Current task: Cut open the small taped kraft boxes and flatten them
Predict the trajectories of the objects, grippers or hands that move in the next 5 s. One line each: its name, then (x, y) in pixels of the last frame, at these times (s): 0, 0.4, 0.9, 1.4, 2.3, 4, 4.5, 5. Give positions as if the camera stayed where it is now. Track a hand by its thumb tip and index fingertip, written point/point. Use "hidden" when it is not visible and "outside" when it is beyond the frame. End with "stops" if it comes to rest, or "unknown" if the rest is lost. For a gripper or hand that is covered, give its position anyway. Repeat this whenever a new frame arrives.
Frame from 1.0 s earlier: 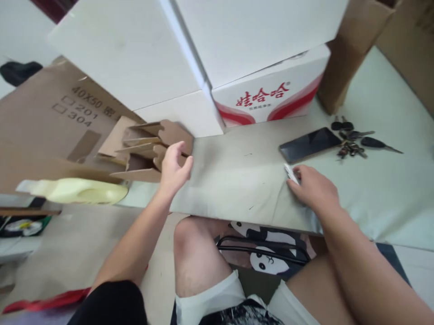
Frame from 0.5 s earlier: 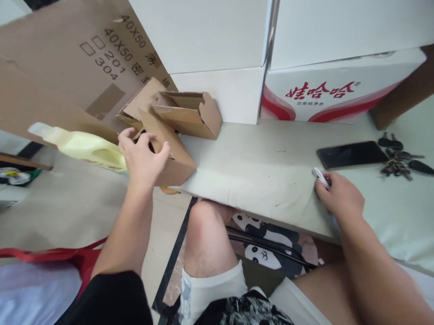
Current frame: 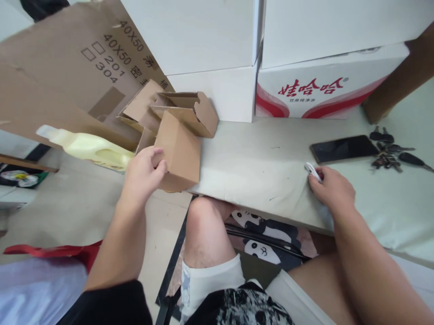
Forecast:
small taped kraft box: (174, 152) (223, 150) (314, 150) (302, 146) (301, 148) (303, 161) (294, 168) (301, 161)
white utility knife: (313, 172) (341, 157) (392, 165) (363, 157) (358, 167) (383, 170) (364, 159) outside
left hand: (162, 162)/(162, 151) (204, 187)/(217, 178) (280, 157)/(292, 149) (267, 155)/(263, 139) (265, 147)/(258, 129) (260, 138)/(262, 148) (254, 139)/(251, 140) (298, 185)/(312, 175)
right hand: (311, 175)/(310, 174) (331, 164)/(334, 160) (370, 161)/(370, 162) (341, 158)/(345, 153) (323, 167)/(327, 155) (337, 170)/(348, 139) (337, 150)/(333, 155) (404, 148)/(405, 153)

